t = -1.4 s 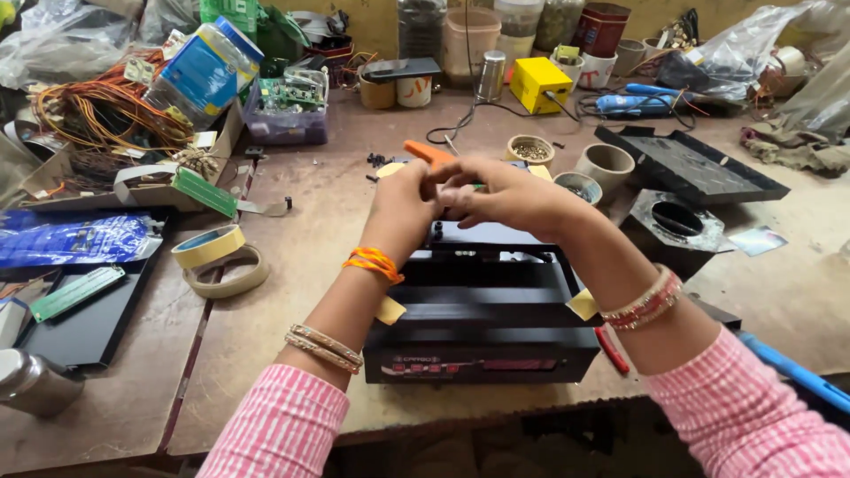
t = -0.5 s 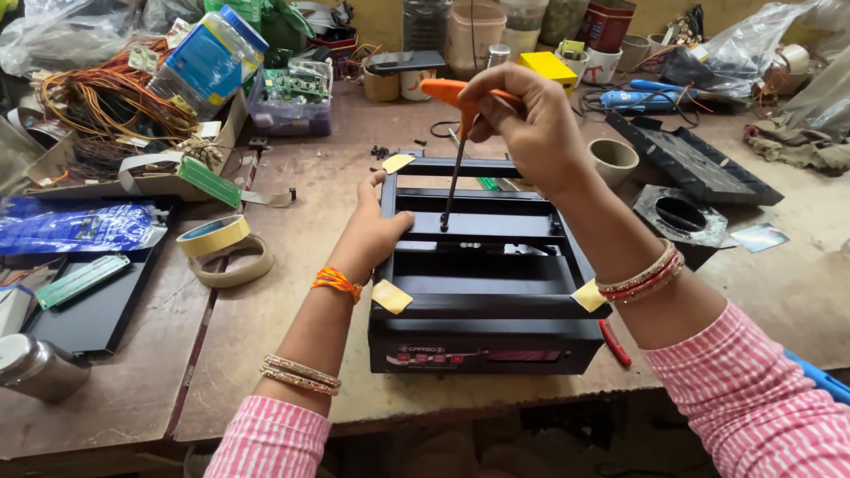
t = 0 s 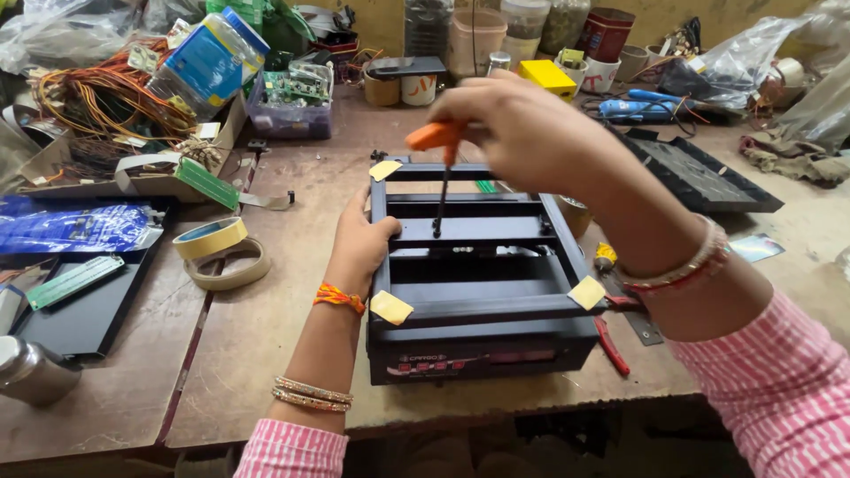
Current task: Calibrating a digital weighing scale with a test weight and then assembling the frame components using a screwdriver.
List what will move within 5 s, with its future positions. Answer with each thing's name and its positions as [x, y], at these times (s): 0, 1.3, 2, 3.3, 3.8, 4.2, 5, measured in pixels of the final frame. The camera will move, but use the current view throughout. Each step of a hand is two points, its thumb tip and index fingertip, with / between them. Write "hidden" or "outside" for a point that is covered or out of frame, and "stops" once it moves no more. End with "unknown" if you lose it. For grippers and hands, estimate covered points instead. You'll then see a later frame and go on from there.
orange T-handle hex screwdriver: [449, 157] [447, 146] [449, 147] [459, 143] [442, 100] [445, 108] [452, 125]
black weighing scale with metal frame: [481, 281] [484, 271] [484, 260] [495, 269] stops
small black bolt: [436, 231] [439, 222] [440, 214] [445, 224] stops
left hand: [397, 226]/[383, 183] [400, 225]/[349, 185] [423, 273]/[371, 209] [451, 199]/[444, 169] [458, 192]/[470, 186] [457, 190]/[470, 185] [449, 185]/[462, 183]
right hand: [464, 134]/[425, 112] [447, 103]/[432, 143] [431, 97]/[438, 140] [455, 89]/[443, 106] [459, 147]/[468, 128] [433, 121]/[455, 115] [461, 131]/[430, 114]

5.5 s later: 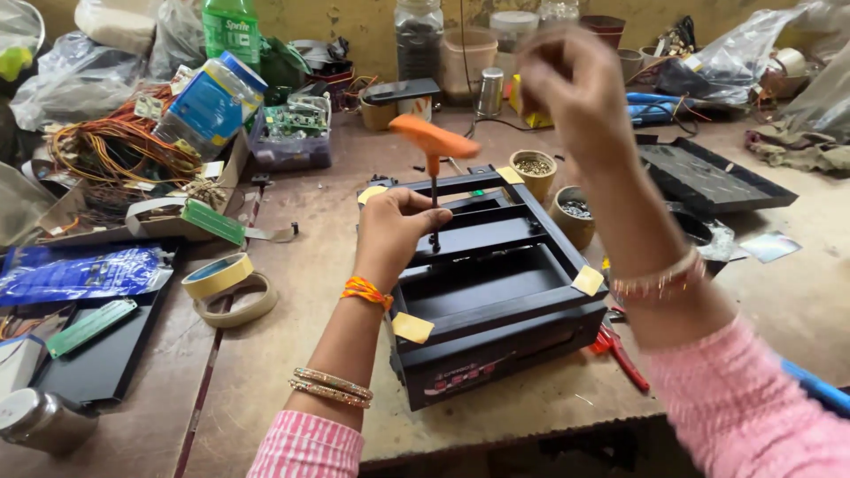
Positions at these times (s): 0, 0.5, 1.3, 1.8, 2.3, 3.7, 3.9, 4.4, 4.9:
left hand: [445, 214]/[440, 208] [445, 224]/[421, 216] [399, 281]/[385, 219] [421, 276]/[409, 235] [429, 274]/[416, 239] [429, 236]/[428, 226] [429, 236]/[427, 227] [428, 233]/[426, 225] [427, 240]/[428, 226]
right hand: [498, 103]/[491, 86] [427, 207]/[434, 200] [438, 212]/[416, 194] [439, 212]/[418, 193] [435, 222]/[435, 214] [429, 224]/[419, 218] [426, 208]/[429, 198] [430, 212]/[419, 198] [425, 207]/[411, 184]

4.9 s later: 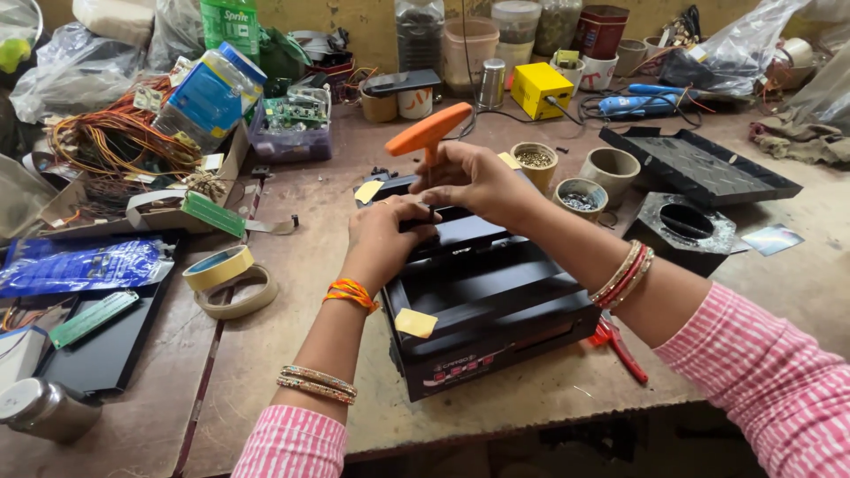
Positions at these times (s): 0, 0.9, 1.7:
orange T-handle hex screwdriver: [429, 149] [448, 145] [438, 147]
right hand: [430, 198]/[416, 174] [433, 204]/[411, 169] [435, 201]/[432, 194]

